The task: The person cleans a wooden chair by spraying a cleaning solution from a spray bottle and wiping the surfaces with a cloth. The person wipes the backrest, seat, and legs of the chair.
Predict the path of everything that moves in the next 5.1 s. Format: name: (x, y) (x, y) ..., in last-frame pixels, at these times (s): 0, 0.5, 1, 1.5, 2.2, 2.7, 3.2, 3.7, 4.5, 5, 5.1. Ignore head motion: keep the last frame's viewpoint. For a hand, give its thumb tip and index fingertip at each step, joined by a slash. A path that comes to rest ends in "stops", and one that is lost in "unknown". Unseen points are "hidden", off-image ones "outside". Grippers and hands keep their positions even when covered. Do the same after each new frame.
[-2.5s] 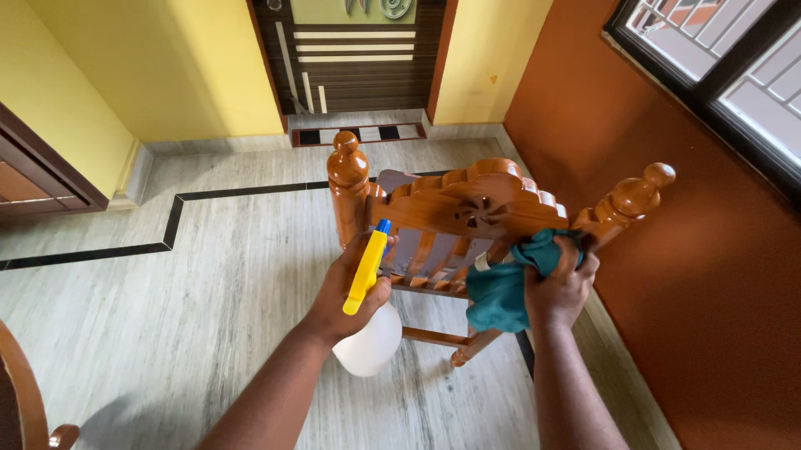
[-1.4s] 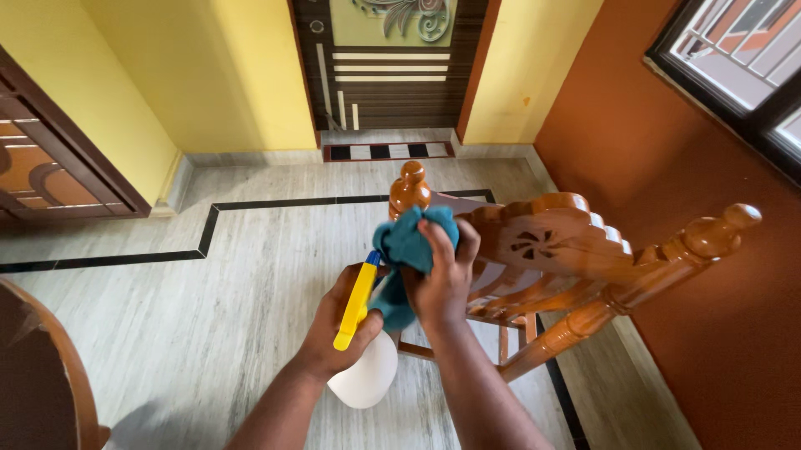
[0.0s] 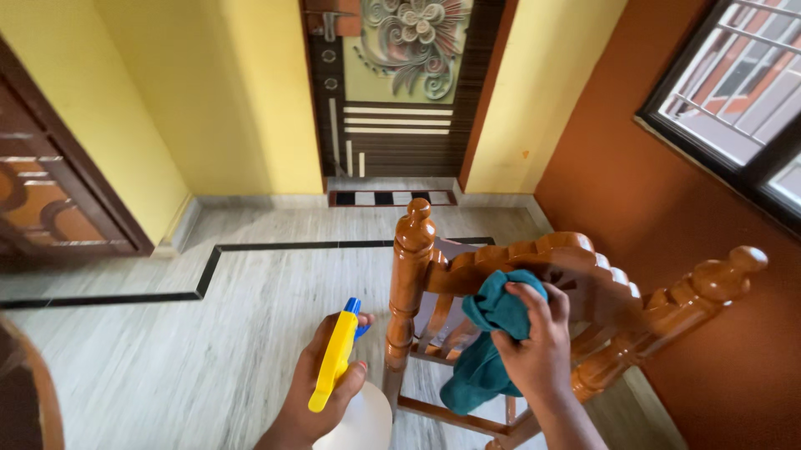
white spray bottle with yellow and blue head: (345, 394) (330, 338) (354, 292) (362, 287) (337, 308) (335, 310) (337, 314) (337, 322) (338, 327) (345, 338) (345, 340)
teal cleaning cloth: (494, 331) (531, 332) (486, 281) (471, 276) (425, 262) (409, 286) (412, 286) (401, 294) (417, 281) (403, 314) (403, 317)
left hand: (358, 367)/(362, 322) (347, 346)/(356, 298) (380, 246)/(392, 228) (384, 271)/(392, 254) (354, 291)/(355, 252) (351, 292)/(356, 258) (355, 294)/(352, 255) (354, 305)/(354, 264) (360, 315)/(346, 270) (361, 335)/(357, 292) (362, 334)/(357, 291)
right hand: (500, 333)/(516, 289) (525, 325)/(572, 302) (489, 270)/(516, 236) (469, 268)/(493, 231) (395, 215)/(386, 181) (397, 275)/(370, 260) (404, 275)/(380, 254) (402, 299)/(381, 276) (410, 243)/(399, 210) (407, 303)/(391, 281) (408, 316)/(390, 292)

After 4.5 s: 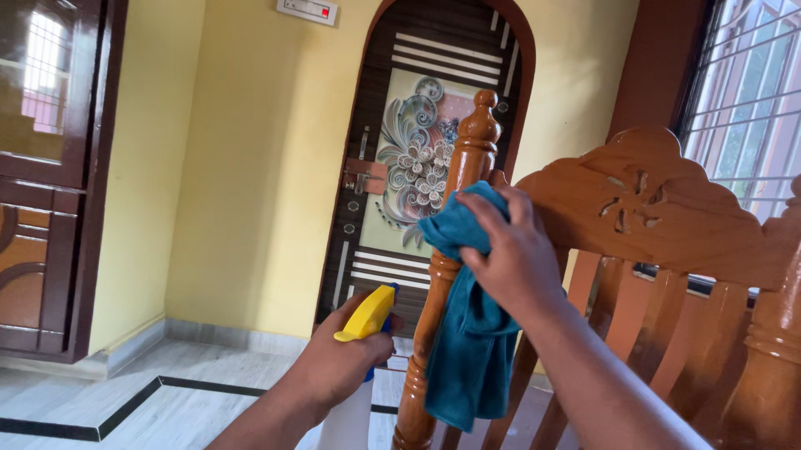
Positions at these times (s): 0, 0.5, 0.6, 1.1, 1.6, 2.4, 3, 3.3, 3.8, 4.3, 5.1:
white spray bottle with yellow and blue head: (354, 371) (352, 411) (350, 417) (359, 431) outside outside outside outside outside outside outside
teal cleaning cloth: (469, 300) (435, 385) (432, 399) (447, 426) (452, 398) outside (482, 354) (460, 409) outside outside outside
left hand: (395, 339)/(376, 299) (380, 399)/(377, 347) (380, 402)/(376, 349) (391, 411)/(386, 363) outside/(404, 403) outside/(364, 431) outside/(378, 443) outside outside/(377, 449) outside outside
right hand: (463, 253)/(463, 194) (438, 376)/(426, 324) (435, 406)/(420, 351) (456, 438)/(446, 384) (456, 385)/(459, 337) outside/(420, 444) (492, 327)/(498, 289) (466, 385)/(494, 349) outside/(448, 442) outside outside

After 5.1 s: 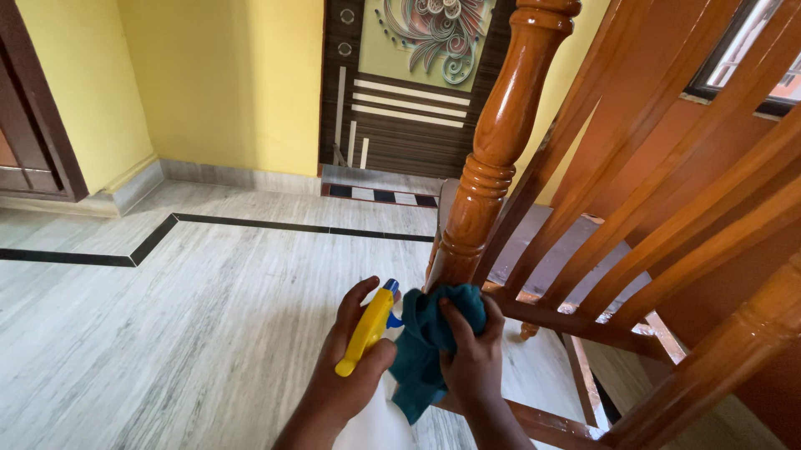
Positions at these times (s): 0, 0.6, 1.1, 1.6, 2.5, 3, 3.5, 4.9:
white spray bottle with yellow and blue head: (365, 369) (385, 377) (377, 379) (373, 386) (376, 386) (375, 382) (367, 382) (366, 378)
teal cleaning cloth: (429, 337) (466, 347) (449, 261) (428, 339) (497, 377) (498, 376) (464, 268) (449, 338)
left hand: (390, 345)/(374, 277) (415, 366)/(397, 275) (407, 367)/(389, 272) (405, 366)/(379, 274) (414, 362)/(390, 281) (410, 357)/(385, 282) (405, 353)/(381, 269) (402, 345)/(377, 262)
right hand: (446, 344)/(444, 301) (481, 334)/(496, 294) (446, 264)/(455, 213) (431, 345)/(431, 307) (515, 374)/(537, 330) (511, 362)/(536, 322) (448, 267)/(502, 221) (461, 292)/(496, 264)

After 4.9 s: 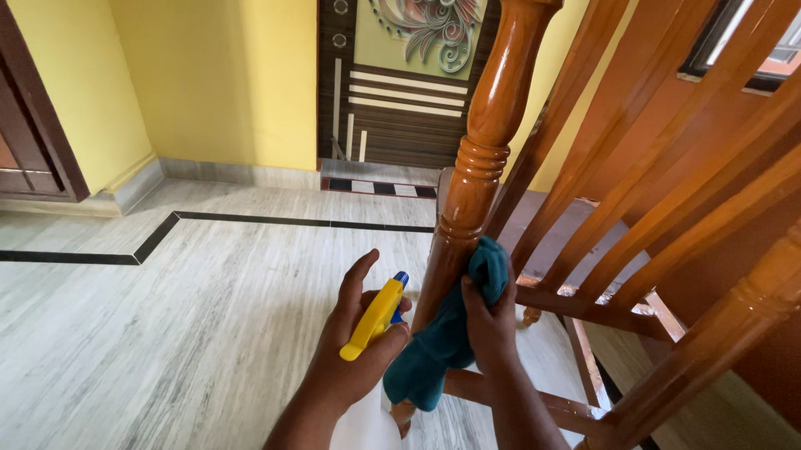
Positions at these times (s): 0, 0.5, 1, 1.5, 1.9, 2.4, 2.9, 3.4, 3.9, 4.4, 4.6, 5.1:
white spray bottle with yellow and blue head: (368, 365) (360, 366) (359, 365) (363, 364) (365, 366) (368, 372) (369, 375) (369, 374) (372, 375) (374, 376) (378, 382) (381, 385)
teal cleaning cloth: (451, 325) (460, 204) (434, 334) (483, 352) (525, 317) (530, 324) (516, 353) (547, 317) (551, 331) (572, 385) (585, 338) (580, 346)
left hand: (403, 332)/(376, 250) (399, 329)/(368, 251) (394, 328)/(364, 252) (397, 333)/(373, 256) (400, 335)/(376, 259) (403, 341)/(384, 262) (407, 344)/(387, 261) (404, 342)/(386, 262) (405, 344)/(389, 267) (409, 342)/(393, 264) (413, 346)/(397, 268) (415, 349)/(401, 272)
right hand: (462, 279)/(496, 250) (450, 211)/(461, 144) (423, 357)/(407, 328) (494, 351)/(498, 312) (531, 291)/(543, 257) (511, 300)/(530, 268) (525, 353)/(511, 328) (553, 295)/(578, 272) (546, 312)/(563, 291) (583, 366)/(607, 343) (592, 318)/(623, 298) (577, 326)/(604, 304)

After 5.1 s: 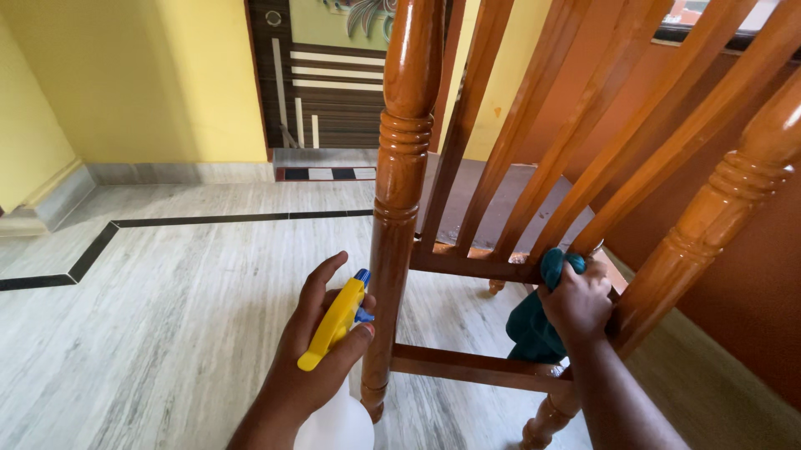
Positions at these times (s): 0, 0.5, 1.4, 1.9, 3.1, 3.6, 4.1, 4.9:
white spray bottle with yellow and blue head: (334, 370) (331, 374) (313, 370) (310, 372) (355, 404) (327, 394) (323, 396) (311, 406)
teal cleaning cloth: (542, 306) (550, 313) (449, 284) (443, 273) (539, 340) (454, 314) (392, 305) (381, 310)
left hand: (366, 330)/(347, 254) (365, 327)/(342, 248) (344, 325)/(317, 246) (342, 322)/(315, 243) (377, 370)/(363, 317) (349, 347)/(333, 302) (346, 346)/(342, 316) (335, 348)/(329, 310)
right hand: (537, 287)/(561, 263) (553, 286)/(600, 277) (457, 269)/(501, 258) (441, 262)/(466, 230) (546, 322)/(570, 312) (449, 311)/(478, 283) (381, 331)/(382, 301) (360, 333)/(368, 292)

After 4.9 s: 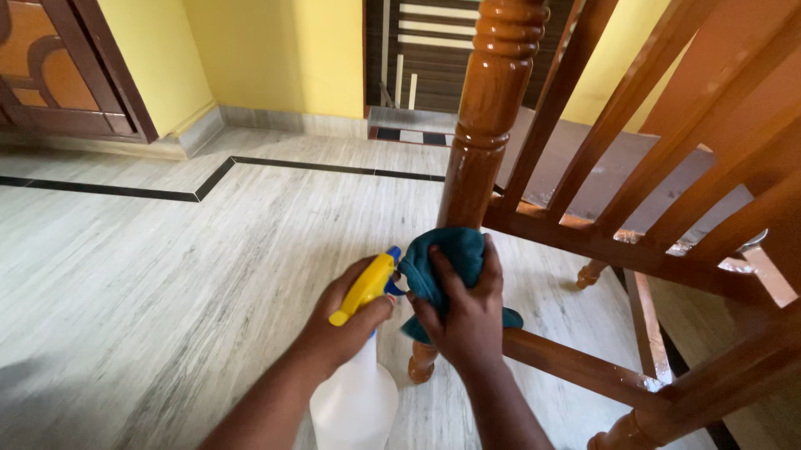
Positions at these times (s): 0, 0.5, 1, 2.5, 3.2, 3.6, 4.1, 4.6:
white spray bottle with yellow and blue head: (357, 352) (362, 356) (368, 360) (364, 414) (351, 410) (357, 358) (356, 366) (361, 359)
teal cleaning cloth: (444, 275) (446, 316) (445, 425) (419, 338) (424, 357) (450, 323) (435, 345) (434, 389)
left hand: (389, 302)/(390, 263) (394, 305)/(394, 269) (397, 306)/(397, 268) (425, 345)/(421, 298) (404, 331)/(417, 324) (385, 309)/(393, 290) (373, 304)/(381, 278) (376, 309)/(377, 282)
right hand: (418, 294)/(433, 252) (420, 337)/(412, 311) (416, 425)/(406, 395) (459, 328)/(443, 301) (442, 334)/(462, 315) (439, 319)/(460, 290) (419, 361)/(436, 325) (451, 378)/(473, 359)

